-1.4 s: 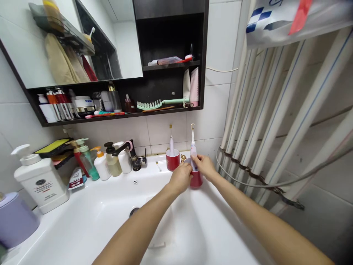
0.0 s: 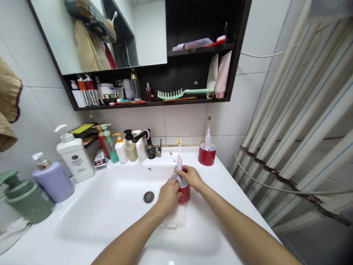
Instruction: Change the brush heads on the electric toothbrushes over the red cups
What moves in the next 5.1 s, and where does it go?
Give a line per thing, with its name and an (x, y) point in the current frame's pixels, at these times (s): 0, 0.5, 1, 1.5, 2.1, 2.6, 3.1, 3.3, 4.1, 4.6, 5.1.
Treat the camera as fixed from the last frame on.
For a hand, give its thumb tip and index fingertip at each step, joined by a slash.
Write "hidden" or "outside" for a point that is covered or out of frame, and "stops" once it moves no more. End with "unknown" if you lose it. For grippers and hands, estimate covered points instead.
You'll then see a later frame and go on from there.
pink and blue electric toothbrush handle: (179, 171) (186, 167) (180, 209) (177, 203) (178, 206) (180, 211) (182, 195) (182, 192) (183, 205) (182, 212) (182, 210)
red cup: (183, 191) (176, 197) stops
brush head with yellow bristles: (180, 146) (195, 130) (160, 164) (156, 162) (155, 163) (154, 164) (165, 156) stops
brush head with dark bristles: (172, 156) (172, 156) (172, 156) (172, 156) (172, 156) (172, 156) (172, 156) (172, 156) (160, 157) (161, 161) (154, 162)
left hand: (180, 194)/(181, 192) (172, 203)/(175, 200) (168, 170)/(169, 172) (163, 169)/(164, 171) (162, 170)/(163, 171) (160, 169)/(161, 169) unknown
right hand: (178, 171)/(177, 171) (188, 159)/(184, 158) (175, 193)/(171, 201) (172, 195)/(171, 200) (172, 196)/(171, 203) (173, 198)/(172, 206) (179, 190)/(174, 192) (180, 189)/(175, 191) (177, 195)/(172, 196) (175, 198)/(170, 202) (175, 197)/(171, 202)

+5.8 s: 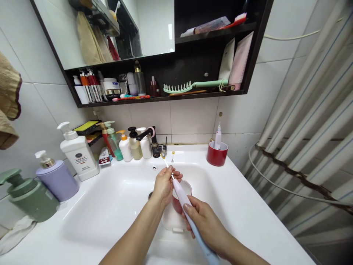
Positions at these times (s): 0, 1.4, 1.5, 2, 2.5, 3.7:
pink and blue electric toothbrush handle: (193, 219) (205, 221) (205, 222) (206, 223) (205, 217) (193, 161)
red cup: (181, 198) (181, 198) (181, 198) (181, 198) (181, 198) (191, 175)
brush head with dark bristles: (165, 160) (216, 161) (216, 162) (217, 161) (218, 160) (197, 134)
left hand: (173, 166)/(175, 170) (215, 222)/(212, 221) (215, 221)/(213, 221) (216, 222)/(215, 221) (214, 219)/(212, 218) (187, 177)/(190, 177)
right hand: (185, 203)/(181, 209) (215, 172)/(207, 172) (214, 172)/(208, 176) (214, 172)/(211, 179) (215, 173)/(210, 178) (192, 150)/(189, 153)

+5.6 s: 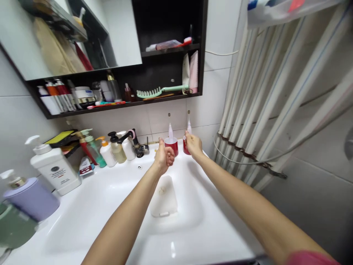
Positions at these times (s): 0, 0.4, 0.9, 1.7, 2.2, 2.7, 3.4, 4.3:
Hello Kitty electric toothbrush handle: (189, 132) (192, 136) (191, 164) (163, 169) (177, 193) (169, 194) stops
red cup: (188, 146) (193, 146) (185, 180) (165, 187) (162, 185) stops
brush head with yellowish bristles: (189, 116) (193, 116) (197, 137) (156, 143) (168, 147) (168, 151) (169, 152) (174, 152)
left hand: (160, 139)/(171, 155) (175, 156)/(179, 164) (187, 164)/(180, 157) (164, 167)/(160, 164) (178, 179)/(176, 176) (167, 176)/(174, 183) (167, 177)/(174, 187) (169, 180)/(176, 190)
right hand: (184, 133)/(183, 143) (193, 147)/(193, 144) (185, 183)/(186, 177) (164, 198)/(166, 191) (170, 159)/(166, 160) (169, 160)/(167, 164) (170, 161)/(168, 166) (172, 158)/(170, 164)

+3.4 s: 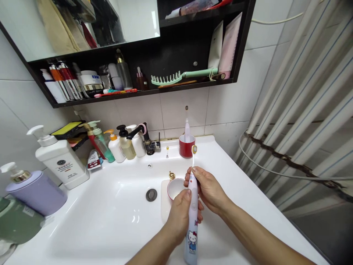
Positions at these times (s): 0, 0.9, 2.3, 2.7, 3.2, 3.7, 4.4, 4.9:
Hello Kitty electric toothbrush handle: (192, 217) (195, 217) (173, 209) (172, 203) (173, 208) (187, 186) (185, 194) (162, 181)
brush head with yellowish bristles: (194, 155) (201, 157) (148, 156) (145, 159) (146, 159) (185, 134) (190, 132) (171, 149)
left hand: (189, 188)/(198, 202) (191, 193)/(202, 208) (155, 168)/(158, 171) (153, 169)/(155, 171) (152, 168)/(154, 171) (192, 191)/(193, 185) (192, 193)/(191, 196) (164, 171)/(164, 176)
right hand: (193, 167)/(190, 174) (196, 164)/(194, 171) (168, 205)/(162, 194) (170, 205)/(163, 191) (168, 209)/(162, 196) (187, 173)/(183, 165) (183, 141)/(180, 145) (170, 153)/(171, 152)

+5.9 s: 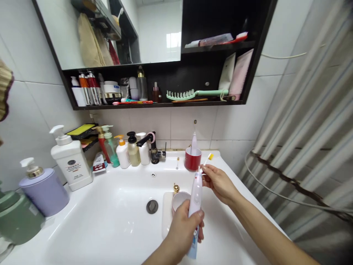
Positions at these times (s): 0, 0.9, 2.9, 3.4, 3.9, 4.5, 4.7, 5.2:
pink and blue electric toothbrush handle: (194, 147) (194, 147) (194, 147) (194, 147) (194, 147) (194, 147) (194, 147) (193, 156)
Hello Kitty electric toothbrush handle: (195, 213) (210, 226) (198, 189) (196, 194) (227, 168) (219, 148) (217, 147) (215, 147)
red cup: (192, 159) (192, 159) (192, 159) (192, 159) (192, 159) (192, 159) (192, 159) (194, 169)
red cup: (180, 203) (180, 203) (180, 203) (183, 215) (218, 191) (215, 164) (214, 163) (214, 160)
brush head with yellow bristles: (207, 160) (223, 166) (194, 163) (188, 163) (221, 139) (219, 127) stops
left hand: (202, 209)/(199, 213) (220, 229)/(215, 230) unknown
right hand: (199, 166)/(196, 169) (217, 175)/(216, 185) (195, 192)/(193, 190) (194, 196)/(191, 193) (225, 168)/(218, 169) (216, 145)/(214, 146) (216, 144)/(214, 145) (203, 156)/(203, 151)

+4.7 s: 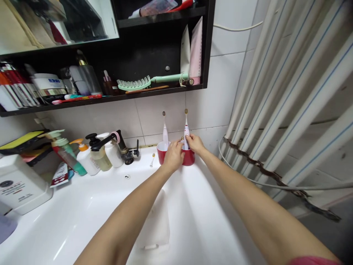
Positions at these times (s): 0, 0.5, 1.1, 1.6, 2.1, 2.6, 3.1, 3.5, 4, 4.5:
pink and blue electric toothbrush handle: (165, 140) (162, 152) (147, 188) (144, 219) (147, 243) (144, 248) (145, 251) (148, 254) (132, 231) (135, 224)
red cup: (164, 152) (163, 165) (144, 214) (135, 211) stops
brush head with dark bristles: (164, 118) (160, 124) (156, 146) (146, 155) (153, 173) (152, 175) (151, 177) (154, 176) (144, 162) (141, 159)
left hand: (181, 153)/(185, 146) (163, 168)/(162, 167) (139, 226)/(141, 221) (132, 203)/(146, 206) (140, 216)/(153, 224) (139, 218)/(149, 231) (141, 219)/(151, 233) (143, 220)/(153, 235) (123, 195)/(132, 204) (123, 196)/(133, 207)
right hand: (186, 135)/(185, 136) (166, 151)/(168, 145) (141, 179)/(143, 178) (134, 200)/(134, 203) (148, 187)/(144, 196) (149, 187)/(146, 199) (150, 187)/(147, 196) (153, 185)/(150, 195) (146, 167)/(147, 167) (143, 158)/(145, 157)

